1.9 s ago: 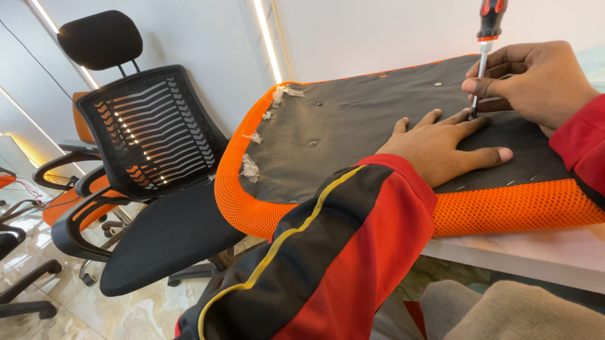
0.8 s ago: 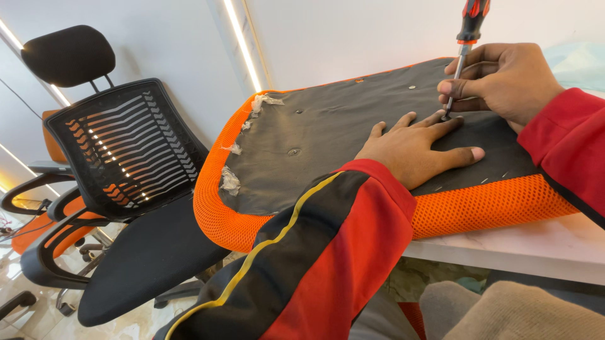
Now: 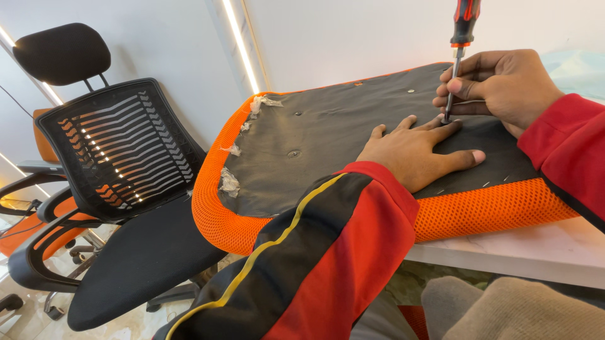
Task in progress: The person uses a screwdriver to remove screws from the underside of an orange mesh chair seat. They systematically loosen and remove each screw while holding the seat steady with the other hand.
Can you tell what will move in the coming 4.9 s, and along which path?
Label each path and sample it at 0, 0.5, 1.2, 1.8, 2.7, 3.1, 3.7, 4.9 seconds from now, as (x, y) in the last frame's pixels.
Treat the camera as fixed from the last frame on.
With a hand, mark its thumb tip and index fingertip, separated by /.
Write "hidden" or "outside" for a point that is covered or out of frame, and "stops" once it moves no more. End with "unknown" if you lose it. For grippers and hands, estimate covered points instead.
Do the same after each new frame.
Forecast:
red and black screwdriver: (460, 44) (457, 44) (455, 42) (453, 42) (455, 41) (453, 40) (446, 45) (422, 43)
small black screw: (445, 121) (446, 120) (446, 120) (445, 119) (446, 118) (446, 118) (447, 118) (426, 119)
left hand: (483, 160)/(456, 125) (483, 160)/(457, 126) (482, 162)/(453, 128) (482, 160)/(452, 124) (482, 159)/(453, 124) (482, 159)/(454, 125) (481, 158)/(454, 123) (445, 162)/(433, 124)
right hand: (454, 80)/(448, 77) (452, 84)/(447, 81) (456, 81)/(441, 81) (452, 79)/(439, 78) (449, 80)/(441, 77) (447, 80)/(442, 81) (445, 86)/(442, 82) (418, 89)/(415, 88)

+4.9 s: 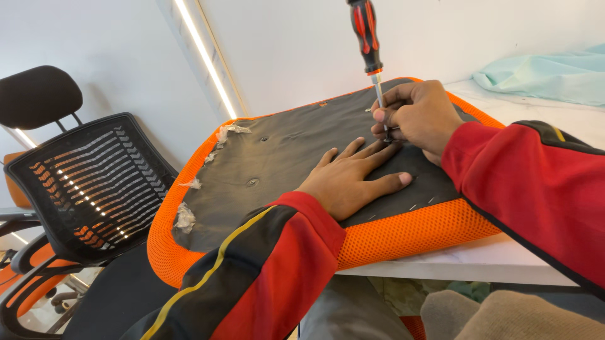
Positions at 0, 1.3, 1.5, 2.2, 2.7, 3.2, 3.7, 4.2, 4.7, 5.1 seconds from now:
red and black screwdriver: (374, 71) (358, 79) (355, 81) (368, 80) (359, 80) (362, 79) (360, 79) (360, 82) (367, 79) (393, 77)
small black screw: (388, 141) (371, 153) (371, 154) (368, 155) (368, 154) (368, 154) (369, 155) (369, 154) (373, 150) (343, 146)
left hand: (406, 182)/(395, 144) (400, 203)/(373, 158) (400, 201)/(373, 159) (410, 193)/(380, 155) (410, 193)/(381, 152) (411, 194)/(382, 154) (412, 194)/(384, 153) (412, 193)/(385, 154) (415, 192)/(383, 151) (331, 147)/(326, 128)
right hand: (376, 113)/(375, 111) (362, 122)/(359, 124) (360, 123)/(358, 123) (359, 118)/(360, 118) (357, 116)/(352, 115) (366, 114)/(354, 112) (361, 115)/(356, 115) (359, 119)/(354, 113) (376, 110)/(363, 108) (382, 112)/(374, 109)

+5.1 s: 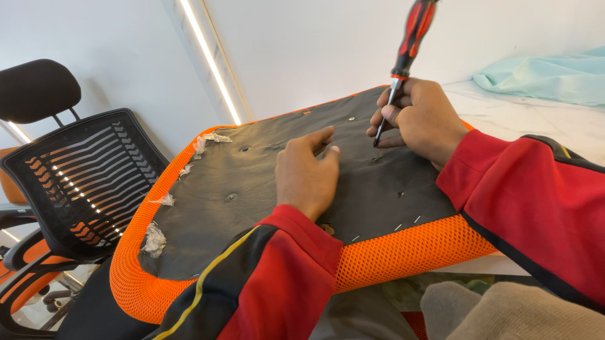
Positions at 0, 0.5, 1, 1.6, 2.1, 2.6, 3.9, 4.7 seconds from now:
red and black screwdriver: (401, 73) (369, 91) (397, 75) (388, 75) (366, 110) (341, 114) (338, 115) (317, 117)
orange mesh chair seat: (317, 182) (316, 183) (345, 178) (398, 168) stops
small black screw: (349, 144) (312, 138) (277, 133) (324, 153) (313, 153) (312, 153) (312, 152) hidden
left hand: (336, 145)/(331, 125) (316, 142)/(324, 135) (263, 137)/(264, 116) (321, 159)/(325, 148) (310, 156)/(314, 157) (309, 157)/(312, 160) (308, 153)/(314, 160) (318, 148)/(321, 153)
right hand: (389, 109)/(381, 106) (374, 128)/(366, 129) (403, 111)/(396, 116) (379, 110)/(371, 109) (349, 150)/(343, 147) (334, 155)/(331, 149) (332, 157)/(331, 150) (328, 155)/(322, 154)

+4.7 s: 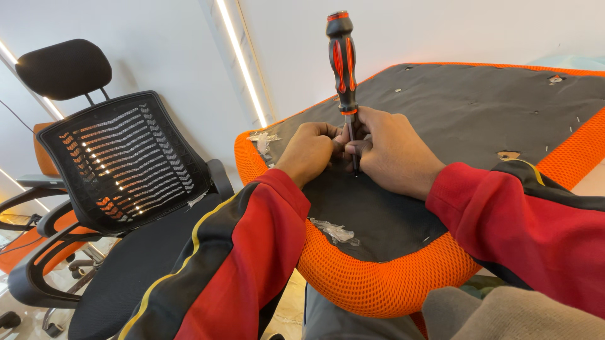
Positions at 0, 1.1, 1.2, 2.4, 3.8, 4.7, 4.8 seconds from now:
red and black screwdriver: (348, 104) (402, 89) (401, 89) (399, 90) (375, 80) (363, 85) (351, 88)
left hand: (343, 136)/(345, 142) (357, 166)/(357, 152) (359, 174)/(357, 159) (359, 173)/(345, 117) (359, 177)/(353, 145) (354, 179)/(354, 142) (354, 178)/(355, 146)
right hand: (356, 143)/(349, 142) (381, 114)/(376, 122) (380, 116)/(375, 122) (380, 115)/(375, 120) (363, 122)/(365, 116) (356, 130)/(352, 118) (350, 137)/(345, 126)

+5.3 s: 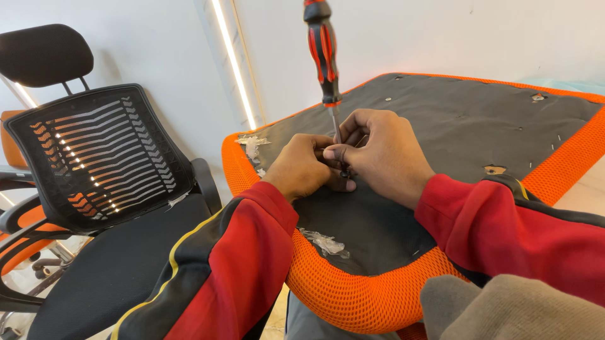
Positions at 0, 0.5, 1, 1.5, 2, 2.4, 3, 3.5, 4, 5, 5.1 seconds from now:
red and black screwdriver: (331, 97) (356, 97) (337, 97) (331, 99) (350, 97) (339, 99) (331, 101) (338, 99) (344, 99) (340, 100) (337, 101)
left hand: (347, 188)/(350, 156) (347, 189)/(348, 163) (347, 190)/(351, 164) (347, 189)/(352, 163) (349, 190)/(353, 160) (349, 188)/(355, 156) (351, 187)/(353, 161) (348, 186)/(354, 161) (351, 188)/(358, 153) (340, 165)/(348, 146) (340, 168)/(348, 145)
right hand: (330, 150)/(342, 146) (343, 136)/(333, 133) (336, 141)/(334, 136) (333, 144)/(333, 134) (346, 141)/(332, 136) (344, 146)/(335, 139) (339, 146)/(328, 129) (342, 141)/(330, 133) (340, 146)/(344, 139) (339, 146)/(331, 140) (338, 149)/(338, 141)

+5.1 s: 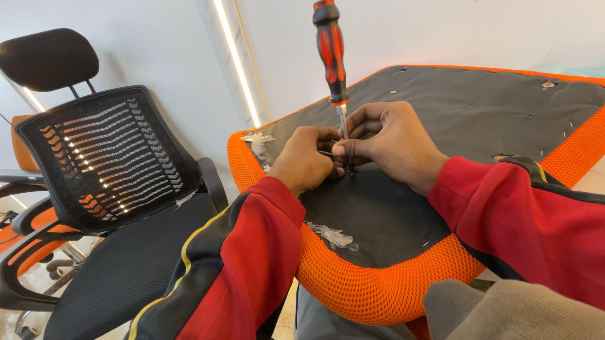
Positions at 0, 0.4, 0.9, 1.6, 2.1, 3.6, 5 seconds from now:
left hand: (343, 163)/(350, 140) (340, 160)/(349, 141) (337, 155)/(347, 143) (335, 162)/(343, 139) (337, 159)/(346, 139) (337, 161)/(349, 140) (306, 33)/(350, 59)
right hand: (341, 144)/(340, 136) (341, 145)/(341, 136) (343, 141)/(333, 133) (344, 143)/(338, 133) (343, 145)/(341, 134) (349, 145)/(342, 142) (347, 158)/(347, 159)

